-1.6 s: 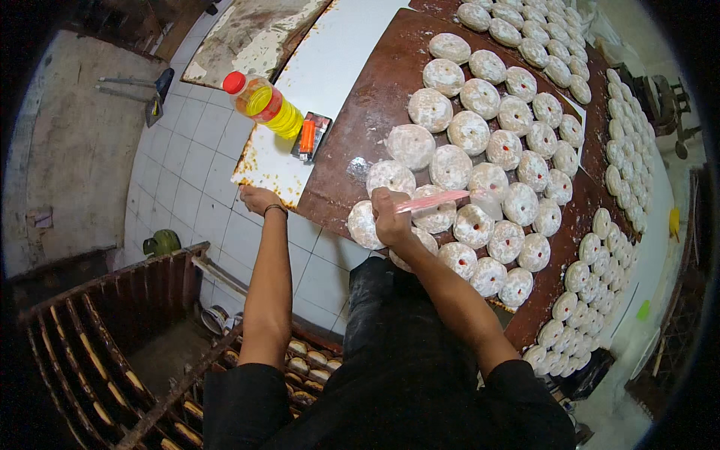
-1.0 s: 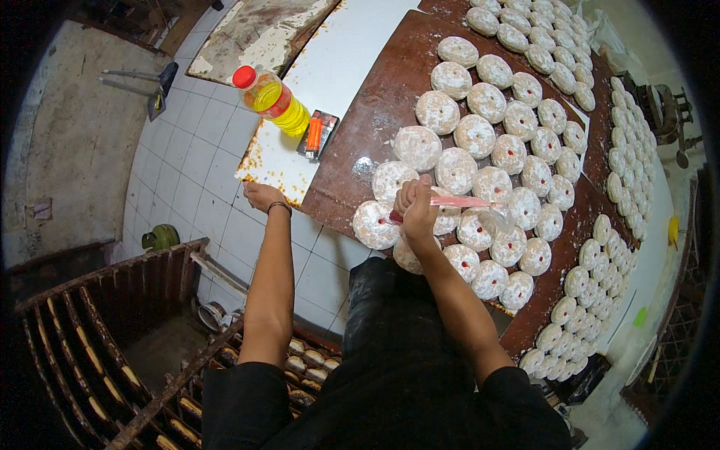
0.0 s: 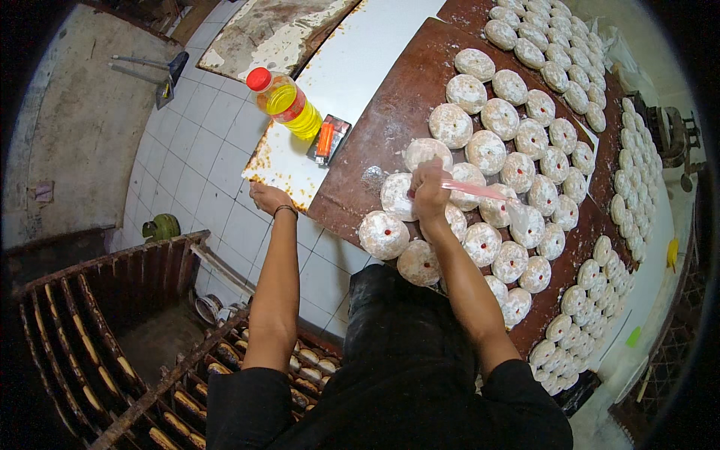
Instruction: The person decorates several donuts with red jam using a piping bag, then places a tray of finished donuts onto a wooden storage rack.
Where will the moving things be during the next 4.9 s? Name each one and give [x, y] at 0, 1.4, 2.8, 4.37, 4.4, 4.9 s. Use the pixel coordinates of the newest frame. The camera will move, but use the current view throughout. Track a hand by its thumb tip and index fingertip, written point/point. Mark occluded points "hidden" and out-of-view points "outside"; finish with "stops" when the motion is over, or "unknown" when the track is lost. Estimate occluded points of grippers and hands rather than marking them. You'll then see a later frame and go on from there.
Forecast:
piping bag of red jam: [459, 187] [502, 222] [515, 186] [493, 136] [493, 135] [513, 128]
right hand: [432, 161]/[424, 186] [494, 197]/[477, 217] [502, 160]/[488, 182] [477, 110]/[468, 135] [478, 110]/[469, 135] [506, 100]/[489, 124]

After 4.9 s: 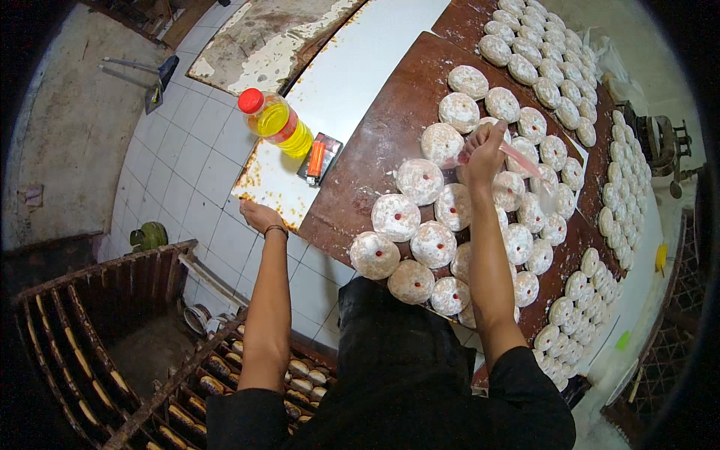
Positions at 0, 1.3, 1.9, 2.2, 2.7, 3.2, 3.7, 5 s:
piping bag of red jam: [506, 150] [518, 141] [517, 166] [534, 173] [543, 172] [545, 124] [543, 126] [494, 83]
right hand: [500, 122]/[482, 145] [511, 114]/[493, 135] [500, 141]/[490, 162] [527, 147]/[512, 164] [540, 147]/[524, 165] [526, 98]/[515, 118] [526, 99]/[515, 119] [465, 65]/[465, 88]

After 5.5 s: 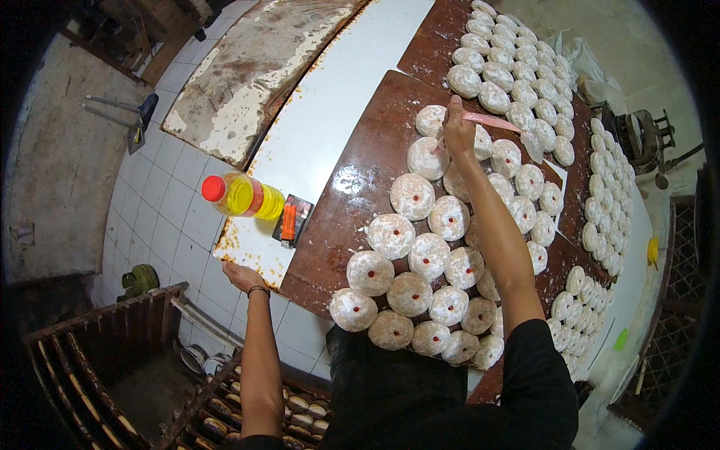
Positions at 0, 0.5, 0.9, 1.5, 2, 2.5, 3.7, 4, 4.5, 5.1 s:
piping bag of red jam: [478, 118] [497, 127] [476, 220] [407, 258] [440, 187] [528, 144] [513, 187] [507, 180] [504, 182] [511, 187]
left hand: [224, 264]/[226, 263] [225, 261]/[226, 262] [359, 277]/[352, 230] [516, 191]/[474, 242] [552, 58]/[522, 104] [599, 71]/[574, 103] [530, 220]/[530, 208] [529, 202]/[524, 208] [529, 207]/[525, 213] [537, 216]/[534, 221]
right hand: [453, 99]/[450, 124] [473, 104]/[466, 128] [413, 261]/[423, 267] [418, 290]/[345, 286] [418, 255]/[374, 264] [503, 212]/[483, 199] [502, 145]/[508, 154] [496, 142]/[500, 150] [490, 141]/[493, 148] [497, 147]/[503, 153]

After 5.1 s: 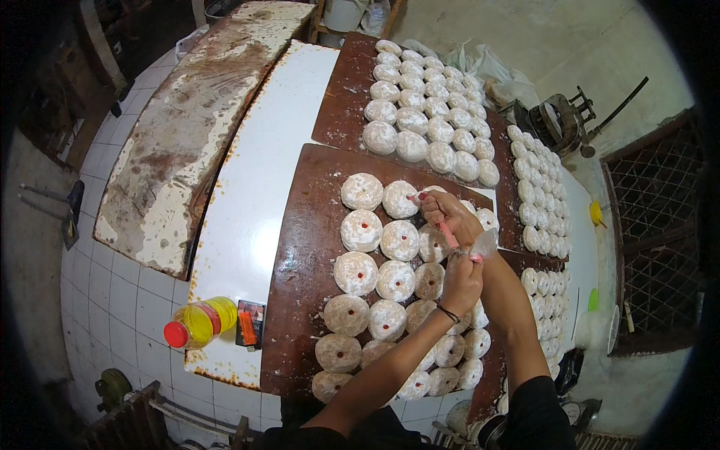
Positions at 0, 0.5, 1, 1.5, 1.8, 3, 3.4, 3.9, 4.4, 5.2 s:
piping bag of red jam: [447, 233] [438, 231] [413, 222] [405, 221] [406, 225] [413, 232] [406, 234] [545, 341] outside [534, 446]
left hand: [479, 257]/[477, 261] [473, 257]/[469, 251] [449, 241]/[446, 234] [443, 237]/[441, 242] [446, 248]/[444, 250] [461, 261]/[455, 258] [456, 268]/[449, 253] [404, 245]/[407, 218] [361, 203]/[362, 179] [356, 190]/[352, 184]
right hand: [424, 194]/[432, 199] [416, 181]/[423, 195] [385, 183]/[382, 190] [375, 186]/[381, 189] [374, 189]/[383, 190] [376, 192]/[386, 193] [375, 192]/[383, 195] [573, 261]/[569, 274] [586, 430]/[575, 440] [584, 429]/[575, 437]

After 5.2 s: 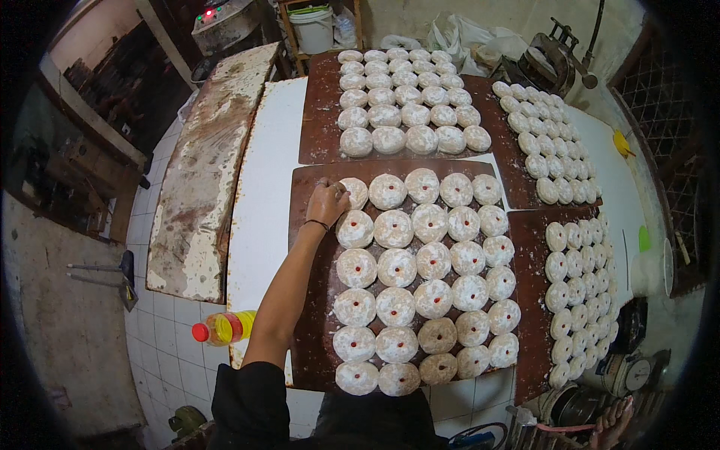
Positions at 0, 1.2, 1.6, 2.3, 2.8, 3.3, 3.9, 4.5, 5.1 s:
piping bag of red jam: [574, 427] [578, 430] [594, 418] [605, 388] hidden hidden hidden hidden hidden
brown tray of powdered jam donuts: [569, 295] [569, 295] [569, 295] [569, 295] [569, 295] [568, 299] [573, 306] [599, 310] [575, 324]
left hand: [345, 195]/[341, 191] [313, 308]/[314, 306] [290, 415]/[273, 403] [389, 387]/[385, 384] [484, 388]/[478, 385] [486, 395]/[480, 393] [495, 388]/[490, 388] [512, 393]/[499, 381] [542, 448]/[544, 432]
right hand: [631, 402]/[621, 413] [628, 412]/[624, 405] [632, 400]/[629, 396] [617, 382]/[614, 379] [601, 334]/[598, 327] [605, 322]/[605, 309] [615, 318]/[605, 326] [653, 305]/[640, 303] [633, 260]/[618, 257]

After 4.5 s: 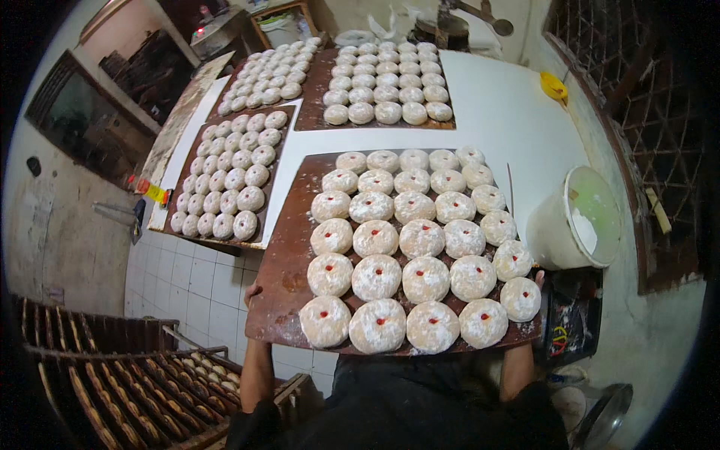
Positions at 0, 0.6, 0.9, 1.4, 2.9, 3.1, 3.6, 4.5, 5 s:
brown tray of powdered jam donuts: [399, 238] [328, 235] [244, 273] hidden hidden hidden hidden hidden hidden
left hand: [265, 290]/[271, 283] [239, 349]/[248, 330] [241, 449]/[237, 428] unknown
right hand: [552, 274]/[519, 263] [469, 182]/[436, 177] [394, 122]/[357, 123] [152, 56]/[111, 85] unknown

